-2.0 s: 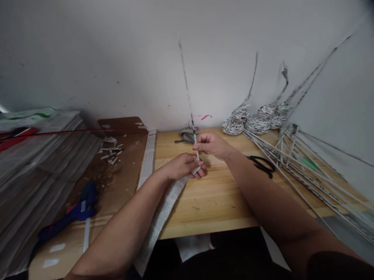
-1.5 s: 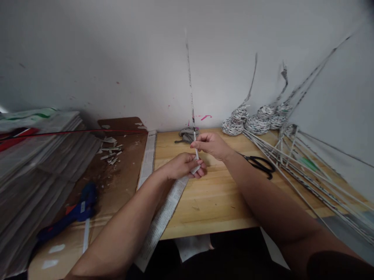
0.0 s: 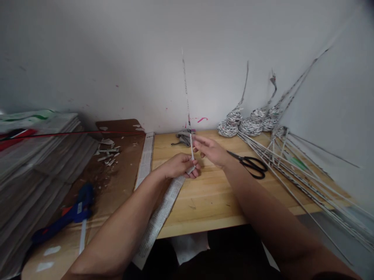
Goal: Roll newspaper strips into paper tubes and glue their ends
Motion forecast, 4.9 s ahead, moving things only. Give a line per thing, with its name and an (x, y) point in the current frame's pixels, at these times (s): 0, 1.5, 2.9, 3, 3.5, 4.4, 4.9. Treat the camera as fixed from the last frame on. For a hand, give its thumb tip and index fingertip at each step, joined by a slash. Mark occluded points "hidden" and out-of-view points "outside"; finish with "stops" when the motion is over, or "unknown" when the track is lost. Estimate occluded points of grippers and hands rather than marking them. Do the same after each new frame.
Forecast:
newspaper strip rolled into a thin tube: (192, 145) (191, 145) (184, 144) stops
left hand: (202, 161)/(199, 170) (200, 157)/(196, 165) (190, 144)/(186, 148) (190, 144)/(186, 148) (191, 150)/(189, 151) stops
right hand: (194, 144)/(188, 139) (191, 151)/(192, 152) (195, 143)/(195, 152) (192, 146)/(192, 151) (190, 150)/(191, 153) (191, 151)/(188, 149) (192, 152)/(188, 149)

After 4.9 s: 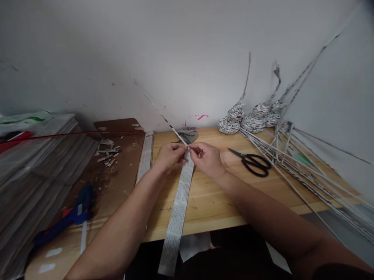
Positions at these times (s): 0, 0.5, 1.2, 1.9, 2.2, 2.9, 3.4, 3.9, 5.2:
newspaper strip rolled into a thin tube: (185, 144) (184, 144) (182, 144) (180, 145) (181, 144) (180, 146) (180, 146) (182, 144) (195, 147)
left hand: (192, 147)/(189, 150) (189, 145)/(187, 150) (190, 142)/(185, 149) (189, 145)/(181, 148) (189, 147)/(183, 150) (190, 148)/(183, 151) (187, 147)/(184, 149) (193, 151)/(186, 153) (206, 164)/(205, 163)
right hand: (192, 151)/(188, 148) (191, 152)/(186, 151) (191, 154)/(183, 149) (190, 155)/(188, 153) (186, 151)/(189, 155) (186, 154)/(187, 156) (187, 155)/(188, 159) (193, 152)/(189, 150) (194, 156)/(197, 158)

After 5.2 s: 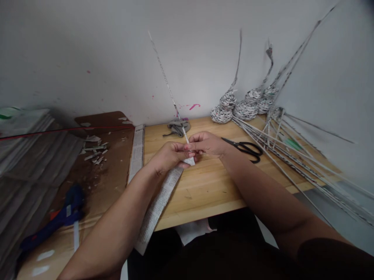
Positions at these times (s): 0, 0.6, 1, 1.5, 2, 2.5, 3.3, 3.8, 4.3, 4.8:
newspaper strip rolled into a thin tube: (186, 138) (177, 135) (175, 136) (185, 137) (188, 136) (189, 136) (189, 135) (191, 133) stops
left hand: (198, 154)/(198, 153) (186, 140)/(183, 141) (185, 140)/(181, 143) (195, 151)/(193, 152) (199, 157)/(199, 158) (201, 159)/(202, 161) (199, 159)/(201, 161) (199, 162)/(202, 163) (199, 164)/(201, 164) (200, 165)/(202, 165)
right hand: (185, 147)/(189, 149) (181, 144)/(183, 147) (181, 145)/(184, 151) (188, 140)/(179, 144) (188, 143)/(187, 147) (186, 143)/(192, 145) (189, 145)/(187, 148) stops

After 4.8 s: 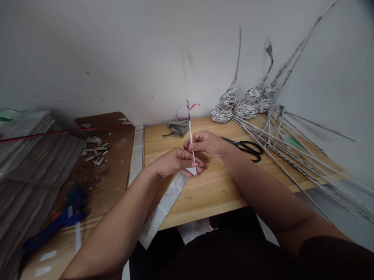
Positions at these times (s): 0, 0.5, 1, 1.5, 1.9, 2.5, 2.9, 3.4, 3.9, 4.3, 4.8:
newspaper strip rolled into a thin tube: (191, 131) (190, 128) (195, 127) (193, 125) (194, 119) (171, 108) (174, 103) (176, 91) (175, 91) (174, 90) (178, 89)
left hand: (200, 165)/(203, 165) (201, 165)/(203, 165) (201, 168)/(204, 168) (202, 168)/(206, 169) (202, 167)/(207, 169) (193, 154)/(199, 156) (191, 152)/(198, 156) (193, 154)/(199, 157) (193, 157)/(201, 160) stops
right hand: (189, 148)/(187, 148) (190, 149)/(188, 151) (192, 149)/(191, 148) (192, 146)/(190, 147) (186, 147)/(192, 145) (170, 127)/(180, 130) (172, 123)/(182, 124) (172, 120)/(186, 121) (176, 121)/(175, 127) (175, 116)/(183, 120) (176, 114)/(177, 123)

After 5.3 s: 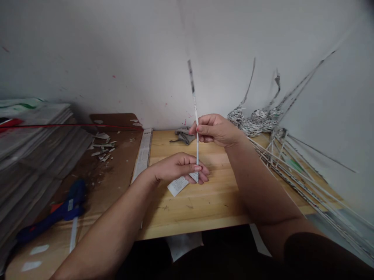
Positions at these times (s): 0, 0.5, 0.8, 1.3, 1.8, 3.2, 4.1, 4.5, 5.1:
newspaper strip rolled into a thin tube: (195, 103) (202, 101) (202, 101) (196, 99) (196, 101) (203, 100) (222, 105) (193, 130) (193, 140)
left hand: (202, 168)/(209, 173) (202, 168)/(209, 175) (204, 171)/(210, 178) (204, 172)/(210, 180) (204, 172)/(209, 180) (204, 174)/(207, 180) (159, 126)/(155, 128) (148, 119)/(147, 121) (153, 123)/(153, 125)
right hand: (194, 127)/(192, 132) (195, 123)/(194, 130) (194, 120)/(194, 129) (198, 125)/(194, 129) (191, 127)/(199, 131) (197, 128)/(196, 134) (195, 109)/(196, 114) (186, 119)/(184, 131) (176, 138)/(175, 138)

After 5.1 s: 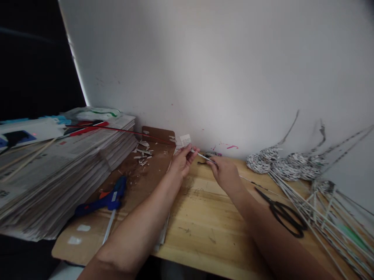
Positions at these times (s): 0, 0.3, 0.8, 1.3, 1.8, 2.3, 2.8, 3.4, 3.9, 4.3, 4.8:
right hand: (208, 162)/(207, 162) (208, 162)/(206, 168) (212, 159)/(211, 164) (208, 162)/(209, 169) (209, 162)/(208, 166) (211, 161)/(210, 166) (209, 162)/(209, 166) (210, 164)/(209, 171) stops

